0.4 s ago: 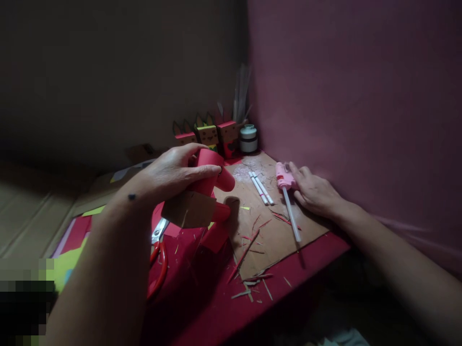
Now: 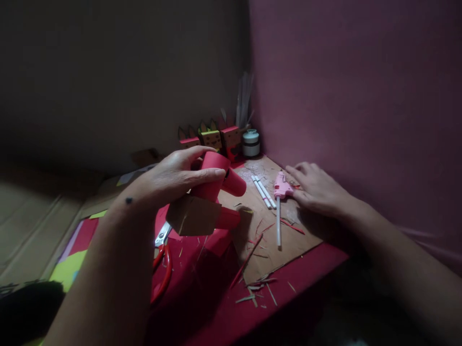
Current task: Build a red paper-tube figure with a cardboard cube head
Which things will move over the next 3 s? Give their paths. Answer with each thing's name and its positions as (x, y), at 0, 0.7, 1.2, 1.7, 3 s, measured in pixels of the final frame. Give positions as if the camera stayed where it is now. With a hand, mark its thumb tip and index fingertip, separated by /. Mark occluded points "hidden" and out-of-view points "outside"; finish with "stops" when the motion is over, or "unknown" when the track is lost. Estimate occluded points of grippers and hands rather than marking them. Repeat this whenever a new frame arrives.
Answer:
pink hot glue gun: (283, 186) (294, 188) stops
red paper-tube figure with cardboard cube: (211, 194) (220, 207) (223, 209) (223, 210) (222, 219)
left hand: (230, 172)/(226, 160) (240, 186)/(237, 184) (241, 189)/(235, 190) (241, 191)/(230, 194) unknown
right hand: (288, 187)/(282, 168) (243, 193)/(231, 185) (240, 193)/(231, 190) (237, 194)/(229, 195) (233, 198)/(234, 206)

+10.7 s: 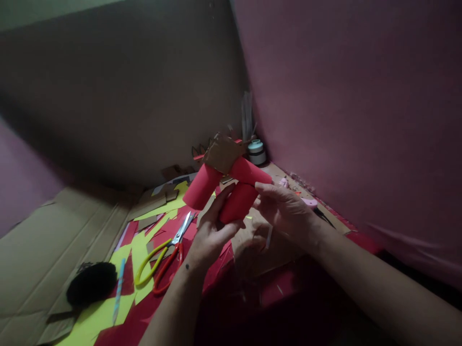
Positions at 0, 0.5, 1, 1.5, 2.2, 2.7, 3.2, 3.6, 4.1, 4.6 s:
red paper-tube figure with cardboard cube: (227, 180) (240, 170) (237, 177) (232, 179) (227, 179) (209, 177) (209, 181) (212, 182) stops
left hand: (242, 219)/(232, 185) (236, 215)/(228, 201) (248, 205)/(234, 222) (240, 207)/(226, 232) (236, 205)/(224, 226) (217, 196)/(210, 214) (217, 198)/(211, 213) (220, 198)/(212, 216) stops
right hand: (251, 186)/(243, 180) (269, 167)/(260, 167) (264, 178)/(253, 175) (256, 185)/(246, 186) (241, 209)/(237, 198) (223, 203)/(221, 192) (224, 205)/(227, 199) (227, 205)/(230, 201) stops

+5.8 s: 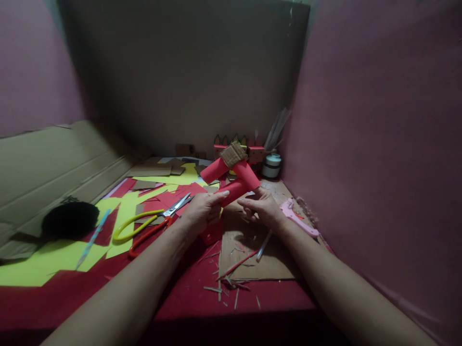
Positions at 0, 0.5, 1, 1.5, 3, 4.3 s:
red paper-tube figure with cardboard cube: (232, 172) (233, 170) (234, 169) (235, 170) (240, 173) (243, 174)
left hand: (232, 191)/(217, 204) (234, 192)/(218, 204) (238, 196)/(221, 210) (239, 197)/(223, 209) (246, 208)/(240, 211) (233, 202)/(234, 203)
right hand: (237, 200)/(238, 194) (236, 201)/(239, 192) (237, 199)/(240, 181) (239, 198)/(240, 186) (245, 190)/(251, 178) (251, 187)/(254, 175)

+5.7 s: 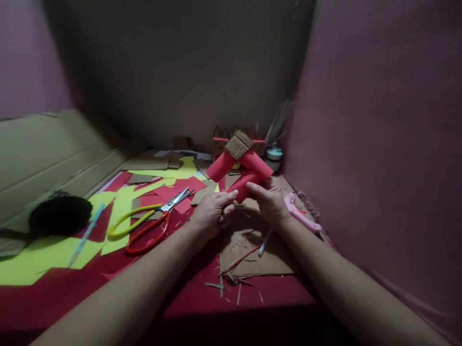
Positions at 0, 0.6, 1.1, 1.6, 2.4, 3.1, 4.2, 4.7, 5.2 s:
red paper-tube figure with cardboard cube: (240, 164) (240, 164) (240, 165) (240, 165) (241, 169) (241, 170) (233, 169) (244, 167) (238, 177)
left hand: (241, 192)/(229, 204) (241, 192)/(229, 204) (242, 193)/(230, 205) (243, 193)/(231, 205) (245, 192)/(235, 203) (220, 169)/(212, 159) (232, 192)/(224, 181) (223, 196)/(214, 190) (229, 206)/(228, 210)
right hand: (247, 183)/(250, 176) (247, 183)/(249, 177) (248, 183)/(249, 175) (248, 182)/(250, 176) (252, 178)/(252, 173) (256, 176)/(249, 170) (247, 186)/(252, 161) (249, 181)/(257, 166) (247, 184)/(248, 175)

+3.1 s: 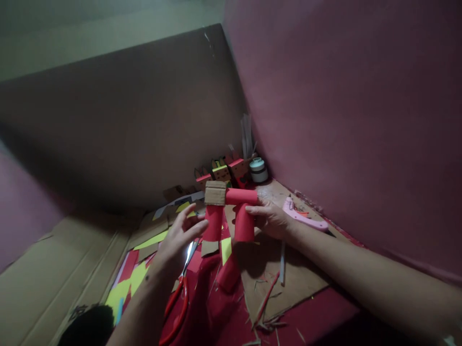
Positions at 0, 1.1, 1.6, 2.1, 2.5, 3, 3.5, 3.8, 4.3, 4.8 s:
red paper-tube figure with cardboard cube: (230, 209) (223, 210) (231, 205) (231, 214) (225, 220) (221, 224) stops
left hand: (209, 221)/(201, 208) (231, 234)/(222, 222) (221, 248)/(213, 243) (237, 244)/(236, 251) (235, 250)/(232, 270) (236, 244)/(229, 280) (230, 249)/(226, 278) (229, 247)/(226, 276) stops
right hand: (245, 209)/(238, 202) (241, 222)/(236, 193) (240, 217)/(243, 195) (240, 222)/(238, 208) (236, 228)/(233, 217) (234, 230)/(231, 220) (233, 241)/(230, 228) stops

